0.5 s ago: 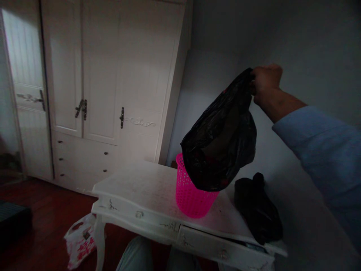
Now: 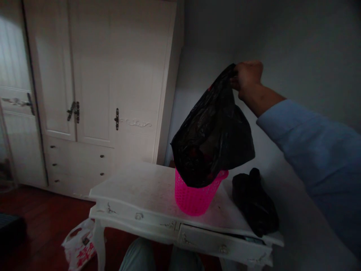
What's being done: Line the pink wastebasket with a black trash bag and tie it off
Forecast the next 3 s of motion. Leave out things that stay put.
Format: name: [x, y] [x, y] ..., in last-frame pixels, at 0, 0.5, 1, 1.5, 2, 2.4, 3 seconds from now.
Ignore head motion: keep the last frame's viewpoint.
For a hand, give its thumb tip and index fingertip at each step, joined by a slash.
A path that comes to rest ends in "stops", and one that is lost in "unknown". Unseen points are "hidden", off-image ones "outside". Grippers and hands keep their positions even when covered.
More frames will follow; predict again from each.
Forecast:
open black trash bag: [213, 135] [199, 126] [195, 139] [196, 136] [199, 156] [196, 159] [204, 173]
right hand: [235, 71]/[238, 66] [210, 66]/[218, 59] [239, 108]/[248, 103] [210, 160]/[203, 152] [225, 156]/[222, 157] [221, 159]/[218, 159] [243, 189]/[238, 188]

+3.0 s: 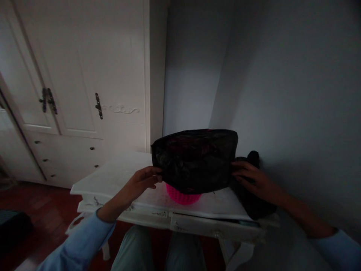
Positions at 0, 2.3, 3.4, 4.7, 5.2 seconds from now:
open black trash bag: [195, 160] [193, 165] [194, 171] hidden [207, 173]
pink perforated wastebasket: [185, 193] [185, 193] hidden hidden [194, 176]
left hand: [161, 176]/[162, 172] [155, 149]/[158, 152] [161, 190]/[159, 182] unknown
right hand: [239, 176]/[233, 175] [211, 152]/[207, 156] [214, 183]/[215, 184] unknown

